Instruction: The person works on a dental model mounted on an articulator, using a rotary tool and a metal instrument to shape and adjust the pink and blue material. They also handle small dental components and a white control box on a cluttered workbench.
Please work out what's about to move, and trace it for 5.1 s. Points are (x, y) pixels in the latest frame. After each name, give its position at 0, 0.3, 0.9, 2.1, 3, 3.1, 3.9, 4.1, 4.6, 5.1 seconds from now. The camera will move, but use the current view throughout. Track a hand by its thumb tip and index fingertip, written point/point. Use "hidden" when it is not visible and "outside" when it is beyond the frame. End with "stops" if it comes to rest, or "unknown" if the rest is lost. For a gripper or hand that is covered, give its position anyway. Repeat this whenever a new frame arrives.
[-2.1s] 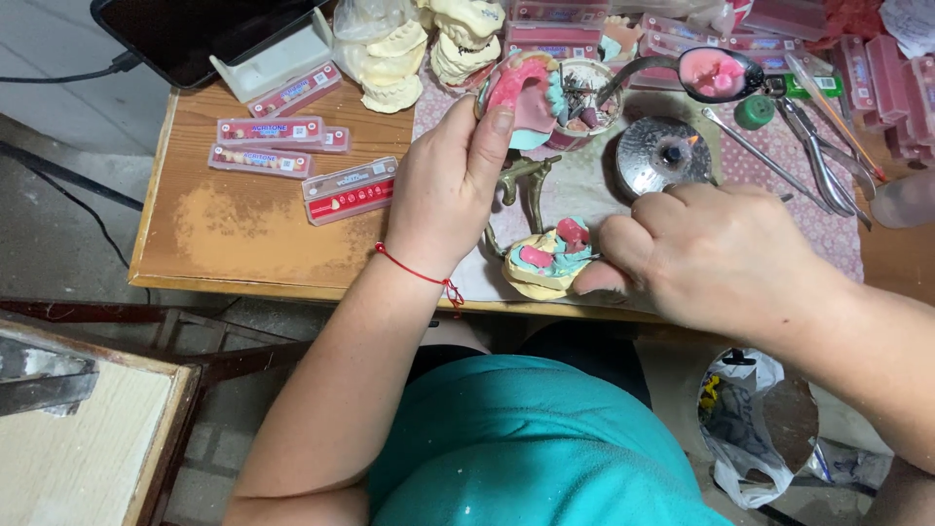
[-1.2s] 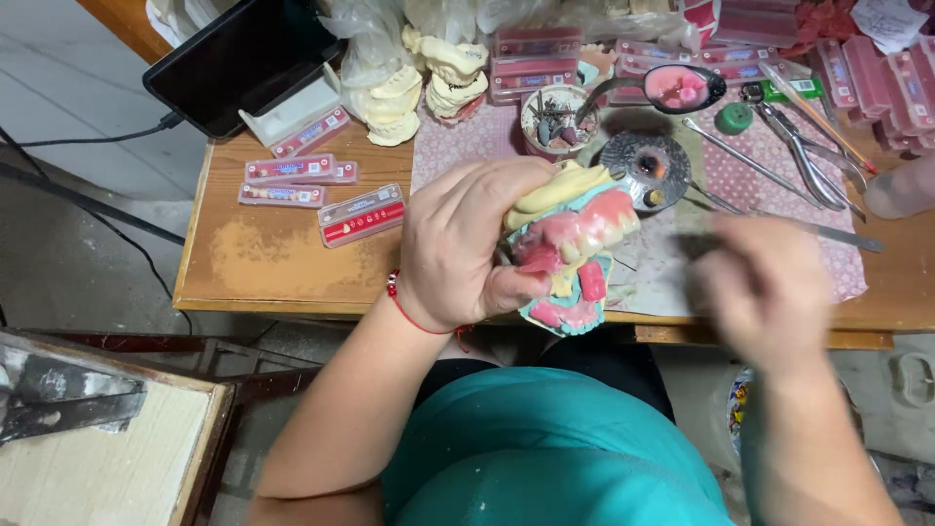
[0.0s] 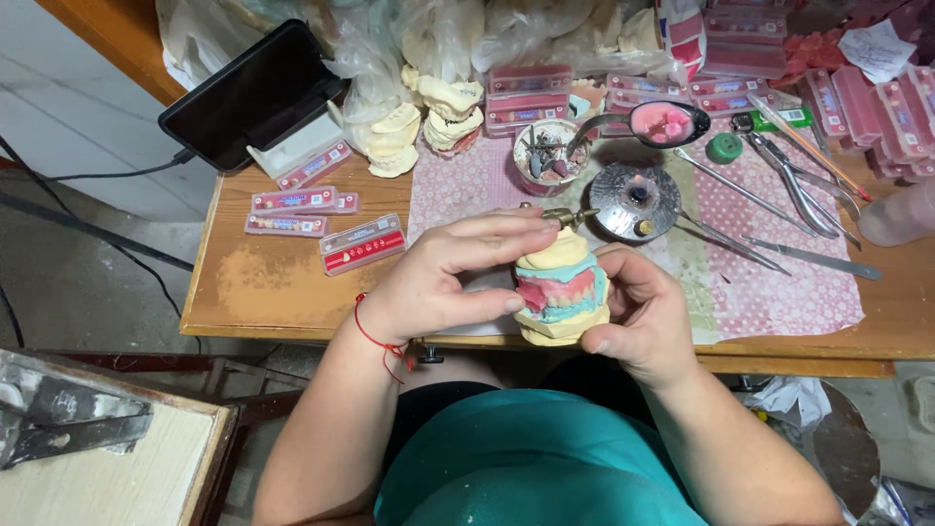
dental model on brass articulator: (560, 285) (544, 288) (531, 276) (530, 268) (531, 288) (531, 292) (536, 292) stops
left hand: (528, 307)/(549, 239) (514, 303)/(534, 242) (507, 298)/(527, 230) (497, 271)/(526, 215) (494, 270)/(537, 232) (494, 274)/(538, 236) (537, 326)/(535, 338) (537, 331)/(546, 336) (542, 331)/(547, 340) (535, 334)/(543, 340)
right hand: (582, 346)/(584, 283) (558, 345)/(567, 282) (539, 325)/(551, 263) (538, 324)/(548, 263) (544, 364)/(560, 294) (553, 341)/(584, 256) (550, 293)/(562, 246) (560, 303)/(569, 254) stops

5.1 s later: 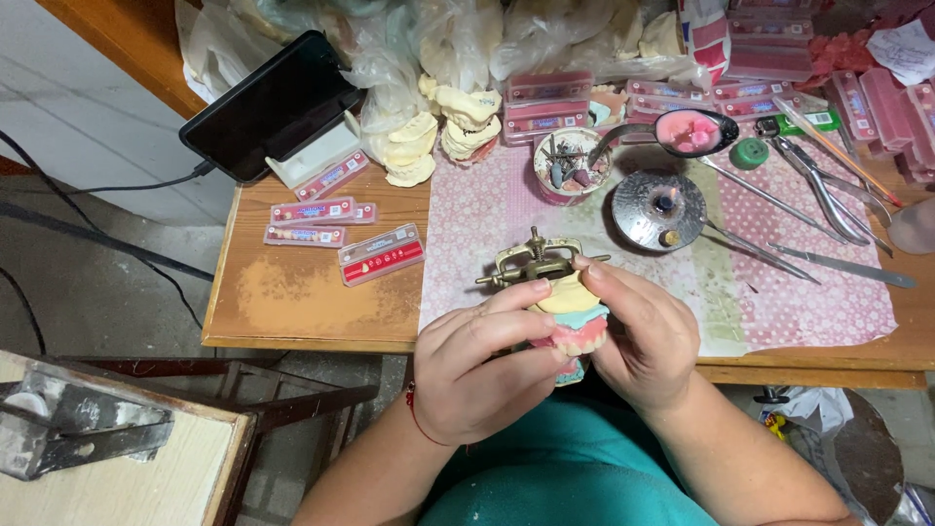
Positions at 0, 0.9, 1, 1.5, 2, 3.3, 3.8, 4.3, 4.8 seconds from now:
dental model on brass articulator: (564, 311) (557, 318) (563, 315) (595, 289) (621, 284) stops
double-ended metal wax spatula: (760, 251) (760, 251) (760, 251) (757, 248) (753, 255) (762, 221) (797, 193) (790, 177) (785, 180)
left hand: (561, 354)/(570, 361) (579, 324)/(603, 227) (542, 321)/(599, 239) (583, 262)/(594, 198) (606, 254)/(624, 199) (611, 276)/(602, 215) stops
right hand: (577, 321)/(593, 273) (589, 304)/(589, 254) (631, 287)/(631, 256) (780, 256)/(751, 260) (775, 273)/(749, 277) (793, 217)/(746, 208) (833, 193)/(790, 181) (806, 170)/(773, 159) (822, 180)/(778, 164)

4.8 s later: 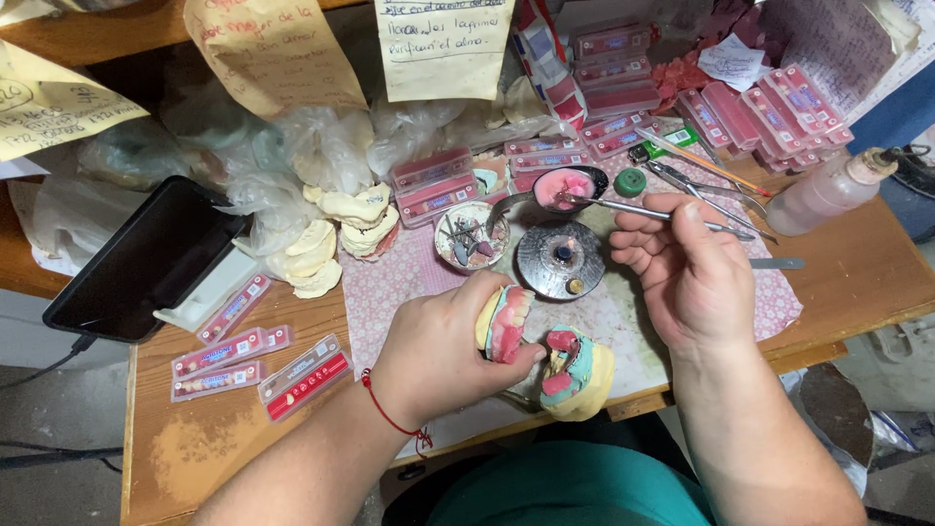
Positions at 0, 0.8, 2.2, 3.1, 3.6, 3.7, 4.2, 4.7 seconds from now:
double-ended metal wax spatula: (657, 216) (648, 247) (628, 322) (639, 325) (629, 315) (629, 315) (637, 316) (620, 349)
right hand: (687, 210)/(648, 202) (675, 239)/(644, 239) (652, 313)/(623, 312) (663, 325)/(634, 313) (653, 305)/(615, 305) (655, 303)/(618, 301) (668, 309)/(627, 304) (641, 351)/(607, 335)

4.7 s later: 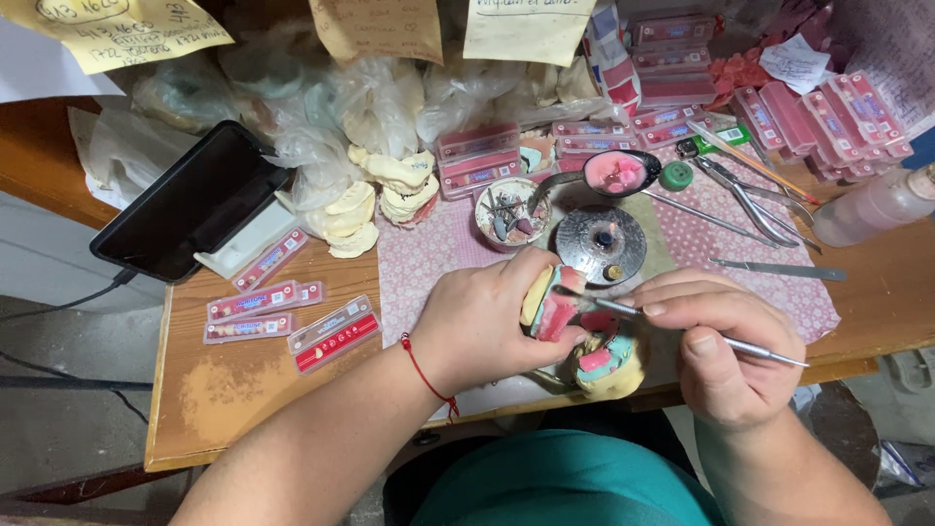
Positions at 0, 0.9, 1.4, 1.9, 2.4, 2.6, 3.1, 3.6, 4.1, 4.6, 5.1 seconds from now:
dental model on brass articulator: (580, 333) (571, 326) (571, 330) (565, 334) (563, 335) (562, 336) stops
double-ended metal wax spatula: (679, 326) (727, 223) (684, 266) (696, 268) (687, 345) (677, 352) (668, 353) (661, 350) (654, 350) (639, 359) (622, 381)
left hand: (577, 337)/(548, 274) (549, 323)/(551, 257) (585, 354)/(554, 265) (564, 323)/(558, 266) (564, 320)/(550, 266) (560, 319)/(548, 267) (559, 317)/(548, 267) (557, 317)/(546, 270) (549, 316)/(546, 271) (545, 325)/(540, 279) (553, 325)/(544, 278)
right hand: (695, 333)/(656, 316) (727, 219)/(711, 209) (675, 259)/(659, 250) (685, 255)/(666, 248) (655, 349)/(666, 332) (620, 333)/(652, 342) (609, 335)/(644, 339) (603, 334)/(637, 343) (596, 337)/(630, 339) (587, 343)/(615, 349) (567, 356)/(601, 362)

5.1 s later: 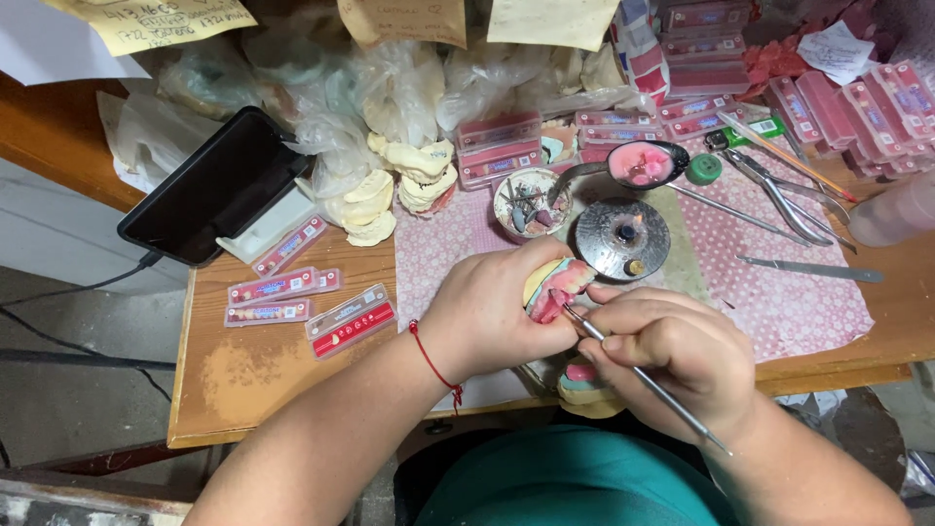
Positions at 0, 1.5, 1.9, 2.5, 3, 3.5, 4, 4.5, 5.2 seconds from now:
double-ended metal wax spatula: (644, 378) (563, 282) (563, 292) (541, 280) (682, 235) (740, 150) (746, 175) (551, 299) (752, 133)
left hand: (572, 319)/(564, 270) (588, 331)/(566, 289) (588, 333)/(555, 282) (590, 325)/(568, 284) (589, 332)/(574, 269) (577, 326)/(557, 274) (577, 326)/(555, 275) (590, 333)/(574, 301) (571, 330)/(560, 277)
right hand: (587, 351)/(622, 358) (568, 324)/(574, 322) (561, 336)/(584, 332) (547, 317)/(579, 321) (607, 252)/(653, 254) (678, 146)/(726, 159) (642, 201)/(728, 198) (540, 311)/(562, 320) (703, 128)/(738, 130)

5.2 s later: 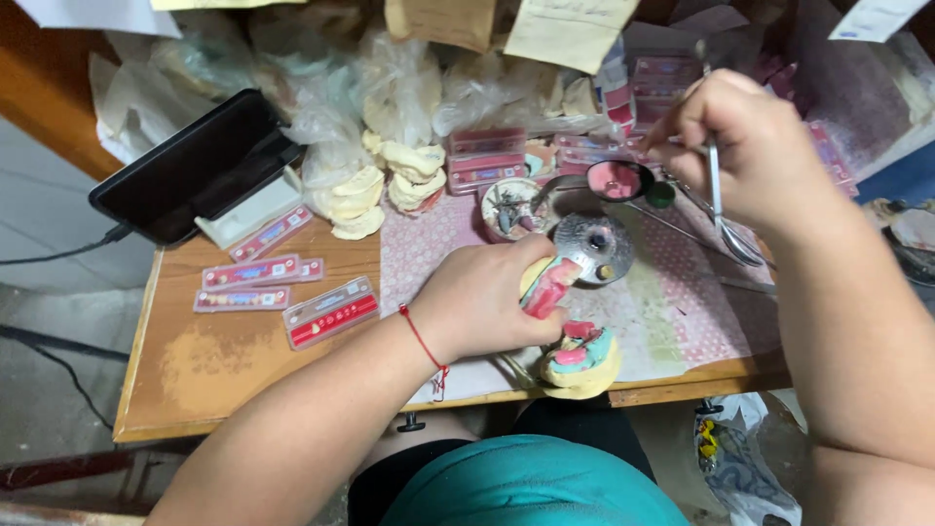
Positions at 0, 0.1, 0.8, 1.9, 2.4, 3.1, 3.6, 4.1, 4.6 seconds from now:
double-ended metal wax spatula: (711, 153) (699, 154) (763, 237) (679, 262) (681, 262) (687, 258) (688, 257) (688, 257) (636, 294)
left hand: (557, 316)/(546, 270) (555, 315)/(546, 265) (548, 308)/(545, 254) (559, 305)/(557, 262) (564, 303)/(558, 260) (564, 303)/(538, 286) (567, 305)/(540, 285) (567, 304)/(533, 287) (567, 303)/(538, 277)
right hand: (671, 148)/(702, 149) (652, 161)/(690, 158) (752, 213)/(683, 198) (686, 253)/(658, 250) (689, 259)/(661, 250) (700, 250)/(674, 250) (701, 251)/(675, 251) (698, 250)/(673, 249) (656, 304)/(623, 294)

